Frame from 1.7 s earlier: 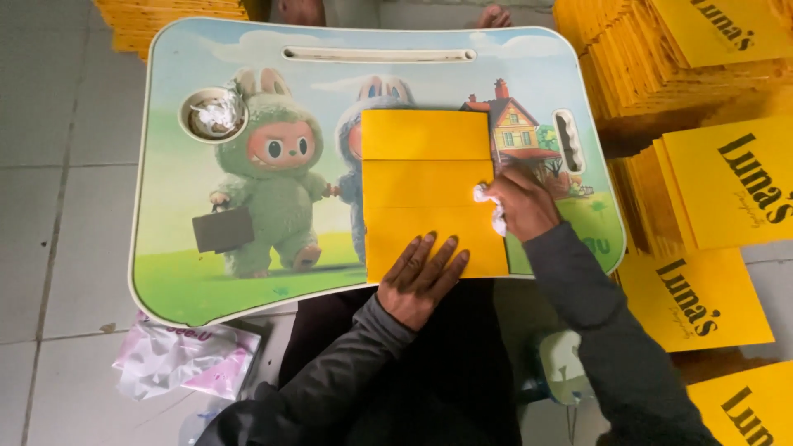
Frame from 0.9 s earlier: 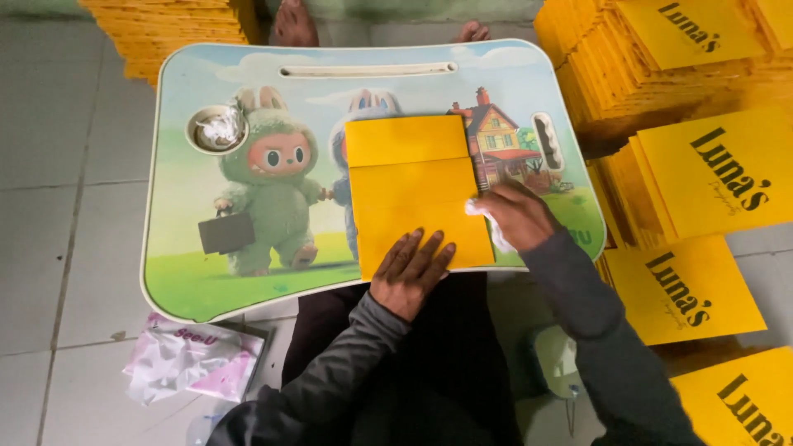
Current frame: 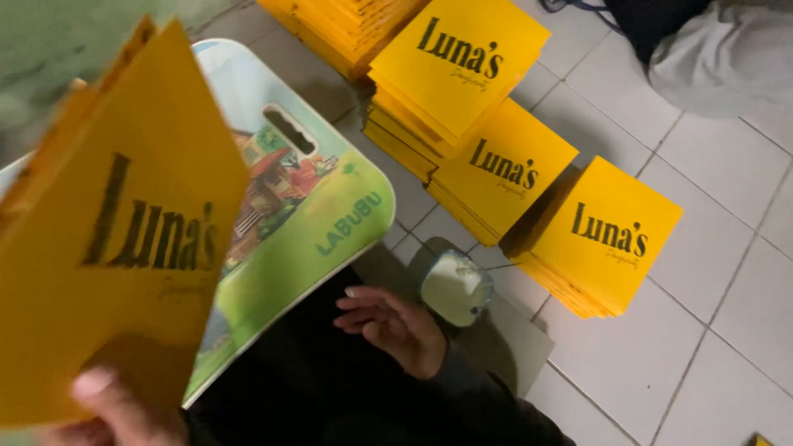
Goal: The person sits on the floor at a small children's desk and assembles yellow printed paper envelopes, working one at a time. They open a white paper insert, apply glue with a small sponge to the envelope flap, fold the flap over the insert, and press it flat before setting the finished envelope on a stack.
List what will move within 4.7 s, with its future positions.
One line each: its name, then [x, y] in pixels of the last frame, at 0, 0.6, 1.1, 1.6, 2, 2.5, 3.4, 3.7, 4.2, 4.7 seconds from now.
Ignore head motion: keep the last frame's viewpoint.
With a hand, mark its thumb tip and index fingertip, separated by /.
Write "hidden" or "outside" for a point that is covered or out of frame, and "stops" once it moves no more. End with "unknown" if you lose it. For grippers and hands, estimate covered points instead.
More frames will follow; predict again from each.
yellow Luna's envelope: [118, 235] [663, 183] [610, 213] [601, 245] stops
yellow Luna's envelope: [506, 167] [506, 167] [506, 167] [490, 168] [498, 153] [318, 206] [188, 311] [208, 316] [192, 314] [234, 288]
crumpled white tissue: [339, 187] [377, 152] [377, 152] [377, 152] [377, 152] hidden hidden hidden hidden hidden
left hand: [141, 351]/[104, 317] [485, 204]/[481, 193] [560, 223]/[551, 198] [455, 204]/[435, 180] [475, 212]/[492, 174] [267, 308]/[190, 277] [222, 377]/[154, 348] [139, 395]/[134, 402] [154, 372]/[143, 349] [220, 282]/[180, 250]
right hand: [370, 329]/[355, 292] [659, 233]/[708, 216] [614, 244]/[640, 236] [492, 219]/[516, 206] [508, 203]/[539, 185] [396, 264]/[411, 211] [301, 347]/[281, 343] [307, 330]/[302, 267] [304, 314]/[300, 258] [385, 300]/[379, 267]

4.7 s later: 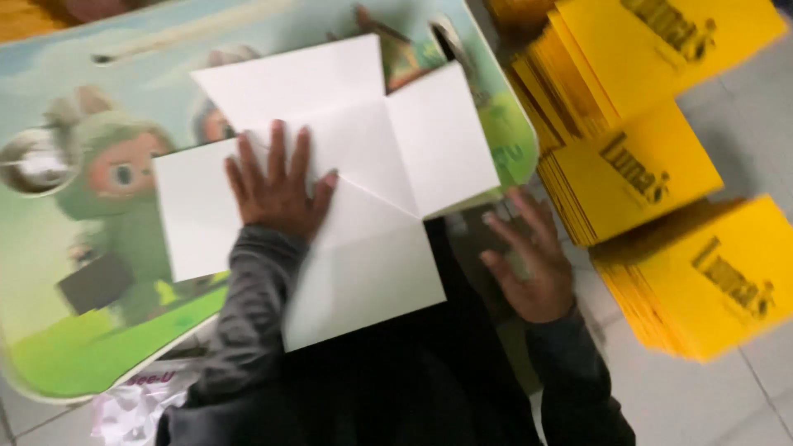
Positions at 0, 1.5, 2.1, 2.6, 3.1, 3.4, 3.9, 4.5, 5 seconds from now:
yellow Luna's envelope: [347, 186] [370, 231] [361, 248] [355, 257] [363, 241] [359, 242] [359, 239] [335, 232] [337, 235]
grey cardboard insert: hidden hidden [369, 233] [341, 178] [367, 241] [370, 239] [366, 237] [344, 230] [347, 232]
left hand: [331, 175]/[309, 130] [350, 211]/[323, 162] [274, 218]/[268, 170] [225, 191]/[265, 164] [284, 213]/[263, 165] [304, 225]/[255, 185] [304, 228]/[251, 184] [290, 244]/[252, 197] [294, 253]/[255, 207]

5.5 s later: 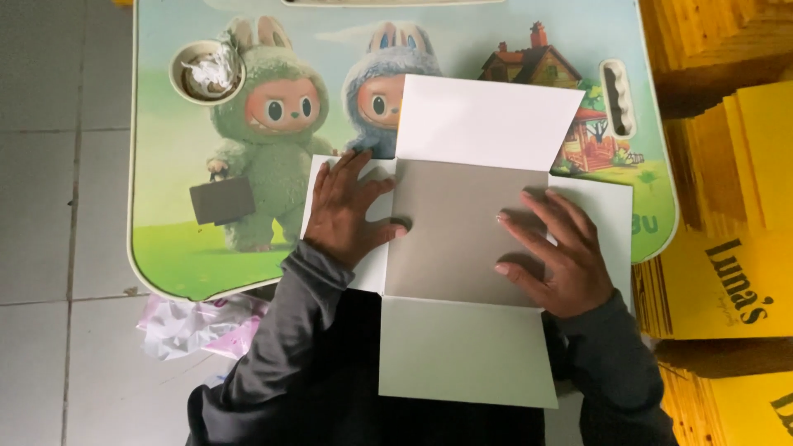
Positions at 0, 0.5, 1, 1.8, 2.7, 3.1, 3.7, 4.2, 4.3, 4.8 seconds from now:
grey cardboard insert: [468, 233] [470, 233] [468, 230] [455, 233] [447, 218] [455, 217] [454, 220] [455, 215] [453, 216] [447, 218]
thin glue applicator stick: hidden hidden hidden hidden [613, 373] [604, 376] [670, 346] [636, 381] [657, 382] [620, 332]
left hand: [413, 237]/[392, 185] [413, 238]/[394, 185] [438, 235]/[472, 204] [453, 246]/[474, 188] [492, 253]/[478, 202] stops
right hand: [497, 270]/[500, 223] [499, 274]/[501, 226] [499, 267]/[501, 219] [504, 324]/[518, 269] [678, 386]/[685, 379] [600, 399]/[605, 397] [659, 356]/[660, 358] [623, 392]/[615, 390] [640, 391]/[642, 385] [623, 342]/[628, 337]

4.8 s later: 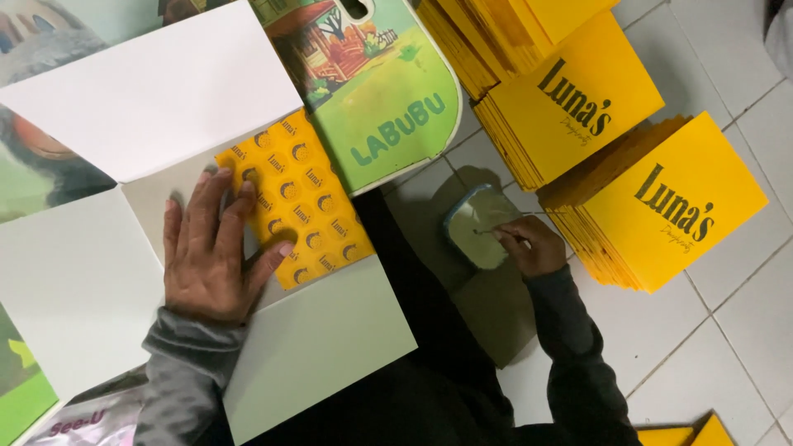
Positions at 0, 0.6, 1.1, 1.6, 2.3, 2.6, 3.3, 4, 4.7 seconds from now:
yellow Luna's envelope: [248, 223] [248, 223] [251, 238] [230, 240] [256, 223] [258, 217] stops
grey cardboard insert: [217, 227] [212, 229] [221, 246] [207, 248] [255, 220] [257, 214] stops
thin glue applicator stick: [491, 232] [483, 245] [471, 203] [424, 194] [391, 148] [337, 104] [312, 98] [316, 95] [429, 156]
left hand: [292, 242]/[247, 188] [296, 250]/[245, 189] [302, 260]/[259, 196] [224, 234]/[200, 197] [331, 220]/[349, 171] [336, 226]/[346, 167] [332, 227]/[342, 164] [333, 225]/[341, 160] [332, 219]/[344, 156]
right hand: [498, 238]/[501, 231] [497, 247]/[497, 241] [535, 189]/[529, 187] [484, 157]/[458, 164] [475, 138]/[470, 132] [367, 89]/[367, 87] [331, 82]/[331, 81] [329, 82]/[331, 82] [465, 128]/[451, 143]

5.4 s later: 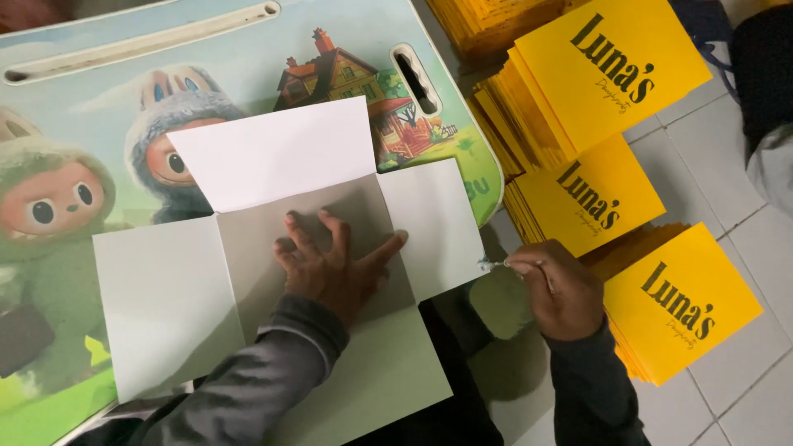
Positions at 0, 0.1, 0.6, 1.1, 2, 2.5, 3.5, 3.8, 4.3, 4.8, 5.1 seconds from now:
yellow Luna's envelope: [312, 260] [313, 261] [313, 261] [312, 261] [317, 262] [318, 266] [320, 271] [325, 270] [329, 241] [325, 239] [317, 244]
grey cardboard insert: [312, 258] [313, 258] [313, 259] [312, 258] [317, 260] [318, 264] [277, 269] [271, 266] [285, 232] [284, 236] [269, 235]
thin glue applicator stick: [498, 264] [492, 243] [497, 270] [501, 277] [413, 232] [535, 283] [415, 324] [548, 270] [518, 295] [500, 305] [530, 271]
left hand: [376, 277]/[401, 224] [375, 278]/[400, 225] [375, 277]/[398, 223] [384, 270]/[397, 225] [379, 284]/[384, 215] [383, 288]/[359, 221] [357, 299]/[322, 229] [358, 306]/[328, 229] [366, 272]/[332, 220] [372, 288]/[333, 223] [356, 290]/[332, 238]
right hand: [527, 251]/[505, 259] [518, 235]/[498, 238] [528, 282]/[508, 276] [521, 297]/[516, 291] [439, 232]/[425, 233] [559, 270]/[546, 278] [431, 276]/[428, 295] [595, 264]/[580, 265] [524, 302]/[525, 295] [521, 305]/[515, 308] [567, 260]/[556, 263]

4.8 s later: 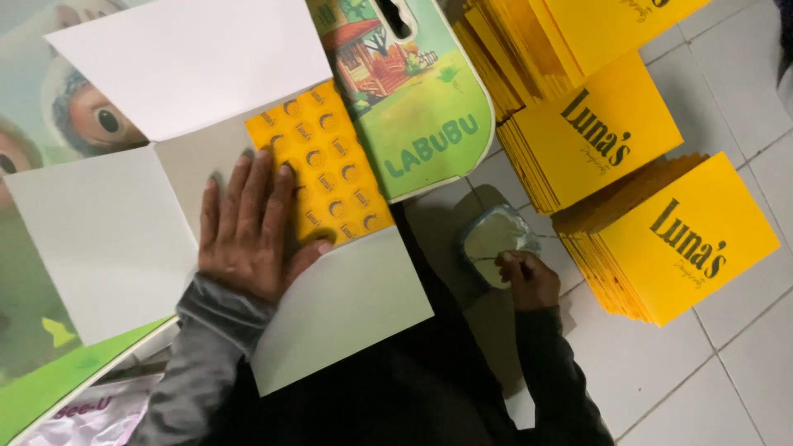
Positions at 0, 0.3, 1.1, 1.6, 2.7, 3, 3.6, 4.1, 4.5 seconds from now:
yellow Luna's envelope: [273, 188] [265, 195] [267, 195] [270, 192] [271, 192] [259, 192] [310, 164] [323, 164] [319, 169]
grey cardboard insert: [223, 186] [209, 186] [221, 183] [222, 178] [230, 147] [212, 158] [265, 147] [279, 148] [273, 152]
thin glue applicator stick: [488, 258] [517, 221] [155, 132] [137, 137] [22, 204] [8, 267] outside [46, 328] [132, 306]
left hand: [331, 242]/[283, 170] [314, 245]/[282, 188] [300, 255]/[281, 197] [300, 253]/[284, 202] [302, 254]/[276, 201] [296, 241]/[262, 197] [328, 217]/[303, 190] [340, 214]/[317, 194] [341, 214]/[320, 198]
right hand: [509, 257]/[503, 261] [558, 208]/[546, 211] [160, 90]/[168, 95] [135, 102]/[146, 99] [31, 182]/[29, 178] [3, 237]/[9, 240] outside [52, 314]/[51, 330] [126, 283]/[135, 298]

